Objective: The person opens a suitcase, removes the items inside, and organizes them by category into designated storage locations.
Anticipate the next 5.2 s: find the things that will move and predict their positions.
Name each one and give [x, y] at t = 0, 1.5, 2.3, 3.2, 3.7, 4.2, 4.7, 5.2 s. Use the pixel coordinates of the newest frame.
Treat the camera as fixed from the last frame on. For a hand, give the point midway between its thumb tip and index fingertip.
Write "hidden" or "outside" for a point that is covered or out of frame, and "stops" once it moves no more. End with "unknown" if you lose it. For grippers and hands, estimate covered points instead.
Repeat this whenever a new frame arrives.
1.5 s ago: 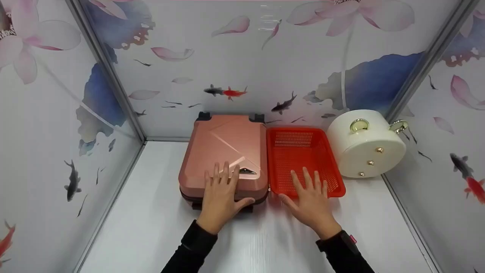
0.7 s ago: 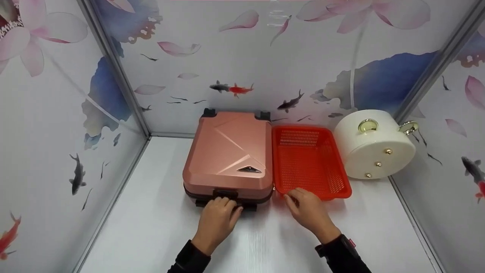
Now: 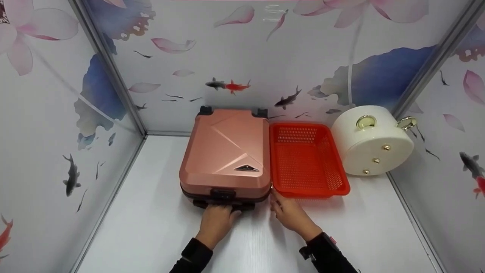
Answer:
pink hard-shell suitcase: [227, 155] [221, 171] stops
left hand: [239, 212] [240, 234] [240, 233] [245, 231] [240, 230] [227, 229] [179, 225] [178, 221]
right hand: [273, 193] [277, 207] [257, 230] [261, 202] [252, 192] stops

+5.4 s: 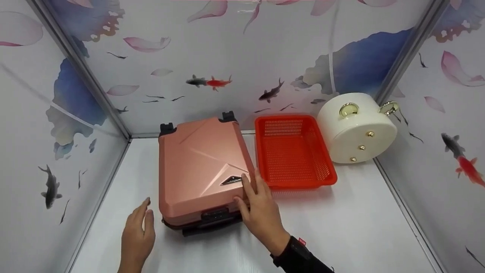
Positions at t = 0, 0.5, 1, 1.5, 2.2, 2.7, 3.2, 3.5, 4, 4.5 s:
pink hard-shell suitcase: [206, 171] [203, 170] [200, 169] [197, 164] [199, 163] [193, 160] stops
left hand: [160, 204] [192, 200] [175, 172] [187, 176] [151, 160] [169, 181] [243, 208] [242, 206] [225, 208] [156, 210]
right hand: [240, 186] [239, 180] [218, 196] [229, 175] [219, 187] [231, 168] stops

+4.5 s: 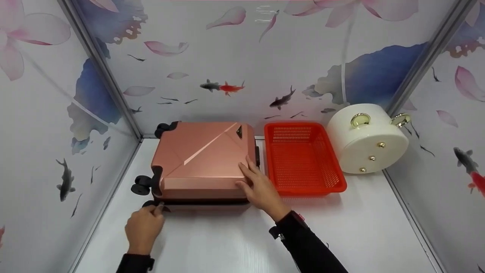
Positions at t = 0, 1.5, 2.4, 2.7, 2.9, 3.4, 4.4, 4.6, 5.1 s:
left hand: [165, 210] [190, 186] [194, 181] [185, 179] [163, 166] [171, 173] [177, 181] stops
right hand: [241, 173] [253, 162] [237, 168] [224, 178] [212, 192] [226, 178] [248, 202] [247, 210] [238, 217]

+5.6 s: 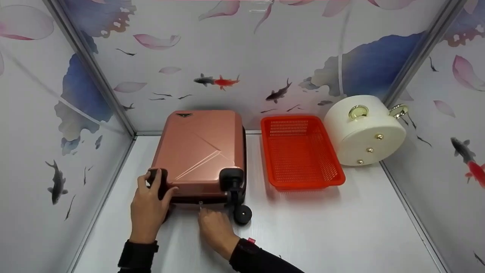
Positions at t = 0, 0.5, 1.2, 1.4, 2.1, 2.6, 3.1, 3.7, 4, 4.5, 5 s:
pink hard-shell suitcase: [200, 156] [200, 155] [200, 155] [200, 155] [200, 156] [200, 156] [201, 156] [200, 155] [200, 155] [203, 155] [215, 152]
left hand: [174, 179] [174, 180] [174, 186] [183, 200] [198, 207] [169, 209] [160, 199] [156, 196] [142, 189] [165, 173] [178, 168]
right hand: [208, 216] [201, 212] [223, 173] [223, 173] [222, 174] [221, 175] [222, 175] [225, 173] [241, 168] [250, 174] [261, 169]

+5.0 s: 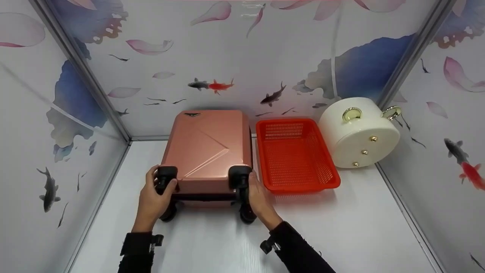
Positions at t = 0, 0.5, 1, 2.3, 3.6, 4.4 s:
pink hard-shell suitcase: [209, 157] [209, 156] [207, 156] [203, 155] [174, 166] [173, 165]
left hand: [171, 173] [190, 177] [202, 182] [180, 167] [130, 193] [212, 193]
right hand: [255, 173] [259, 179] [256, 177] [254, 184] [258, 189] [289, 187]

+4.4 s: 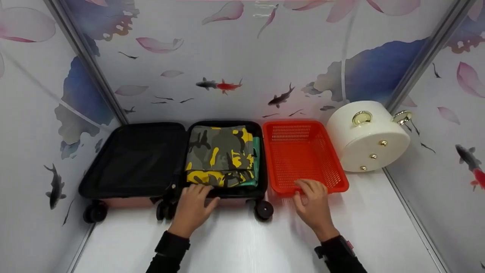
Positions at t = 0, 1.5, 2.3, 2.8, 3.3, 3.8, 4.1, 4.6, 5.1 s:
pink hard-shell suitcase: [180, 165] [175, 181] stops
red plastic basket: [304, 156] [308, 178] stops
yellow and gray camouflage garment: [221, 156] [221, 156] [221, 156] [228, 173] [227, 173] [227, 170] [241, 166] [287, 161] [305, 170]
left hand: [219, 193] [225, 224] [199, 171] [200, 167] [195, 166] [200, 164] [215, 157] [258, 153] [279, 167]
right hand: [297, 189] [297, 220] [266, 178] [254, 175] [255, 171] [251, 169] [262, 165] [304, 159] [329, 162]

